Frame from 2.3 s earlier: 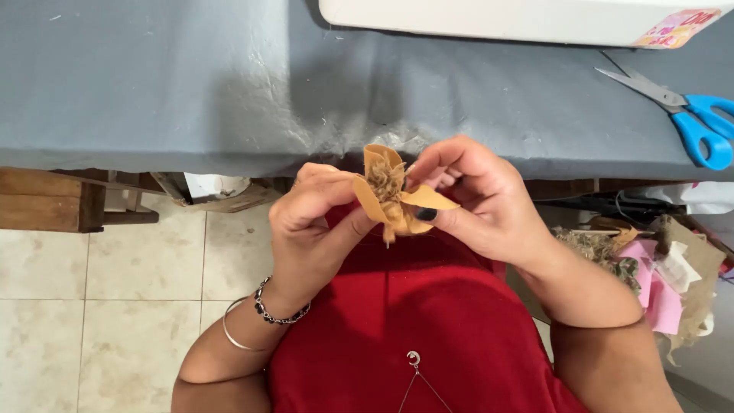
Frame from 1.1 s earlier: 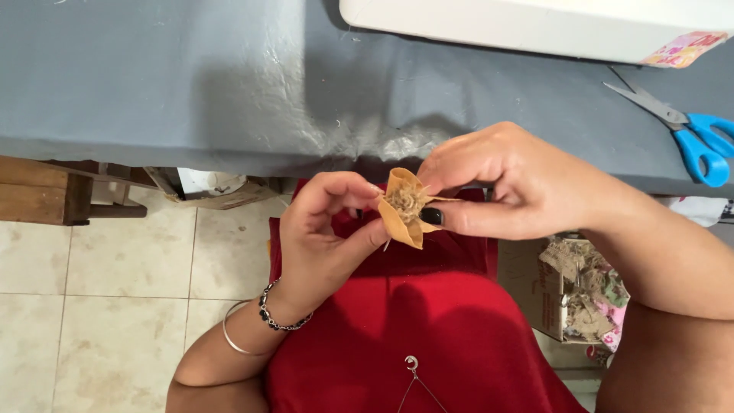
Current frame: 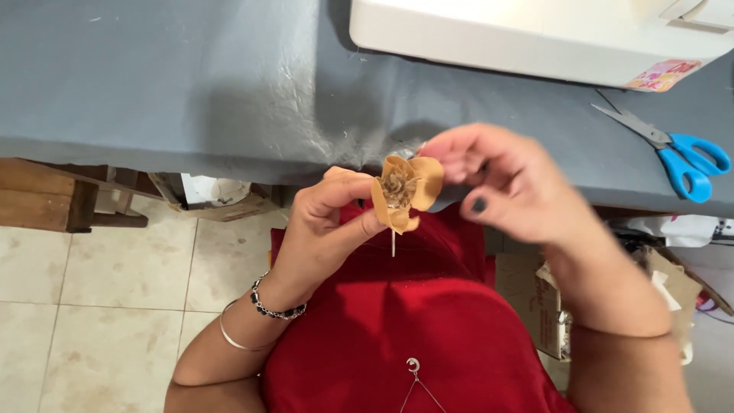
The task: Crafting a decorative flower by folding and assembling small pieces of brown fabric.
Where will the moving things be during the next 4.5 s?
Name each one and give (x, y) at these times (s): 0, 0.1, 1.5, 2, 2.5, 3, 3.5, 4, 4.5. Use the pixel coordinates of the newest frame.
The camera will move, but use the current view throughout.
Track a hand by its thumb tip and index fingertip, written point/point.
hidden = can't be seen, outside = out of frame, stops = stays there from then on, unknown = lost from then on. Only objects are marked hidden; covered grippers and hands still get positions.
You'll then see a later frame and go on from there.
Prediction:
tan fabric flower on a stick: (401, 192) (400, 194) (402, 206) (404, 211) (392, 203) (398, 203) (398, 206) (399, 208) (407, 214)
left hand: (390, 216)/(391, 194) (390, 217)/(393, 193) (396, 223)/(389, 199) (396, 226)/(384, 206) (390, 221)/(390, 203) (405, 227)/(396, 209) stops
right hand: (460, 203)/(421, 155) (421, 224)/(405, 176) (414, 195)/(417, 196) (424, 193)/(404, 206) (490, 211)/(389, 205) (420, 217)/(418, 207) (425, 200)/(426, 177) (428, 194)/(431, 189) (426, 200)/(423, 198)

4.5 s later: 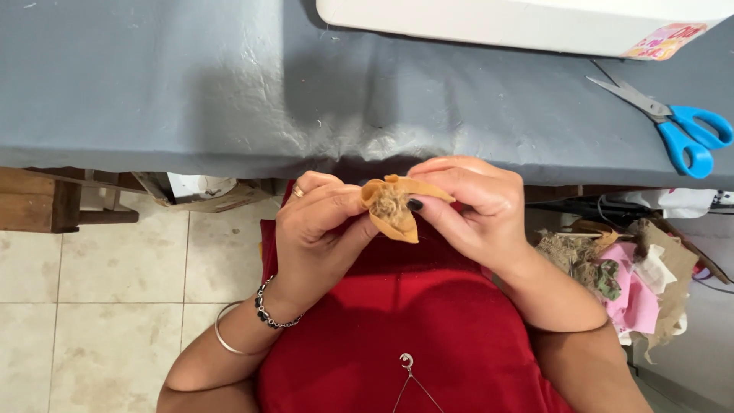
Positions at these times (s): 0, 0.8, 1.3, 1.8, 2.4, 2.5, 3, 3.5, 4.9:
tan fabric flower on a stick: (392, 206) (393, 199) (398, 172) (418, 158) (405, 172) (405, 177) (402, 197) (418, 218) (414, 210)
left hand: (389, 218)/(382, 206) (383, 215)/(379, 194) (391, 199)/(382, 184) (397, 195)/(387, 179) (390, 197)/(382, 184) (393, 199)/(383, 186) (398, 207)/(388, 196) (398, 216)/(396, 214) (396, 214)/(400, 199)
right hand: (412, 191)/(409, 188) (423, 207)/(417, 185) (424, 197)/(433, 192) (438, 179)/(453, 155) (430, 187)/(431, 163) (423, 187)/(431, 163) (412, 203)/(425, 183) (422, 190)/(431, 163) (423, 205)/(438, 189)

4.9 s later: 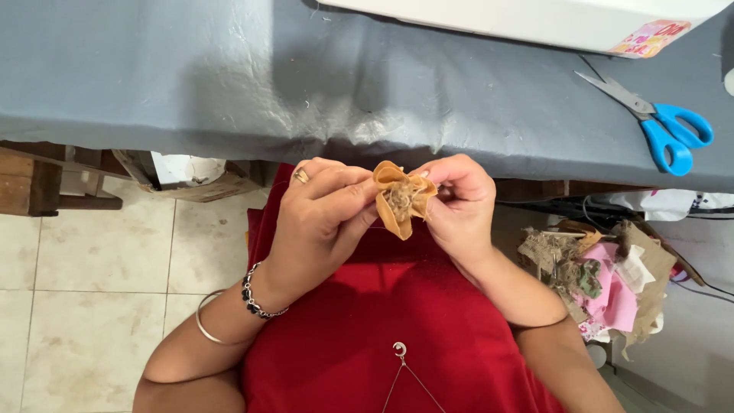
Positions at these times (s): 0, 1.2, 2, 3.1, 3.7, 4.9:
tan fabric flower on a stick: (400, 198) (398, 190) (397, 213) (375, 233) (371, 205) (381, 187)
left hand: (381, 201)/(386, 186) (394, 206)/(393, 197) (390, 238)/(392, 226) (360, 224)/(364, 211) (354, 211)/(363, 193) (353, 202)/(360, 185)
right hand: (409, 195)/(425, 179) (416, 198)/(438, 164) (395, 244)/(426, 241) (404, 226)/(410, 226) (385, 225)/(391, 229) (369, 234)/(360, 225)

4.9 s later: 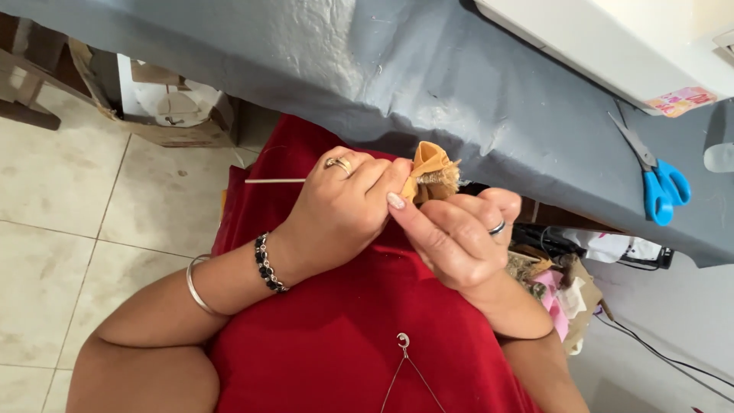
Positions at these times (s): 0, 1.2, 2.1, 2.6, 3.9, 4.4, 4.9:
tan fabric flower on a stick: (429, 174) (406, 253) (399, 250) (403, 256) (432, 125) (438, 141) (443, 144)
left hand: (395, 183)/(404, 168) (388, 251)/(392, 246) (385, 239)/(399, 233) (387, 242)/(384, 246) (429, 153)/(431, 159) (436, 171)/(434, 185) (438, 172)/(443, 175)
right hand: (409, 219)/(397, 208) (424, 232)/(411, 227) (424, 227)/(407, 229) (397, 215)/(403, 218) (445, 165)/(457, 156) (444, 164)/(455, 169) (450, 166)/(459, 174)

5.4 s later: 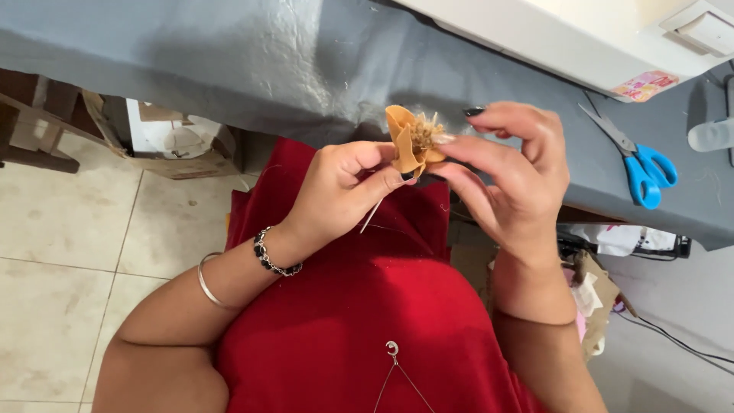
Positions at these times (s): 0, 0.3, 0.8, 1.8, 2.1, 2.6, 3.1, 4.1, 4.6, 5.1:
tan fabric flower on a stick: (414, 141) (417, 147) (418, 147) (424, 144) (424, 139) (430, 142) (427, 142) (406, 168) (414, 225) (397, 248)
left hand: (403, 171)/(417, 159) (411, 176)/(418, 154) (410, 175)/(416, 154) (416, 175)/(422, 157) (415, 171)/(422, 151) (418, 172)/(424, 157) (413, 170)/(422, 170) (396, 191)/(401, 183) (408, 223)/(413, 212) (383, 234)/(384, 222)
right hand: (437, 161)/(447, 140) (447, 158)/(448, 159) (452, 162)/(478, 160) (441, 172)/(450, 173) (450, 156)/(443, 165) (441, 169)/(435, 162) (440, 149)/(431, 160) (422, 189)/(433, 190) (416, 225)/(427, 218) (430, 249)/(423, 242)

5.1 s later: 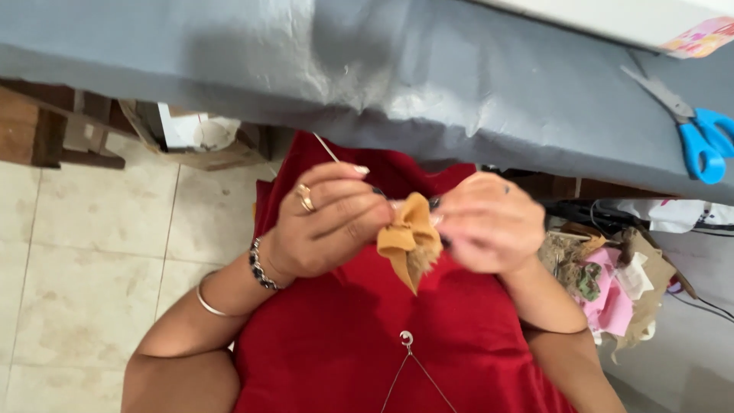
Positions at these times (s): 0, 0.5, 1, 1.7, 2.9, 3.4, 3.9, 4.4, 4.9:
tan fabric flower on a stick: (408, 241) (270, 240) (184, 232) (194, 192) (239, 196) (296, 186) (399, 129) (536, 131) (528, 166)
thin white sewing thread: hidden hidden hidden hidden hidden outside (497, 15) (488, 92) (493, 114)
left hand: (391, 228)/(393, 215) (294, 239)/(246, 217) (209, 239)/(190, 218) (199, 195)/(197, 205) (203, 207)/(203, 185) (265, 205)/(256, 181) (354, 147)/(374, 140) (486, 145)/(449, 170) (482, 163)/(443, 187)
right hand: (444, 241)/(438, 232) (576, 64)/(552, 59) outside outside outside outside (493, 74)/(525, 104) (484, 221)/(510, 236) (491, 275)/(532, 291)

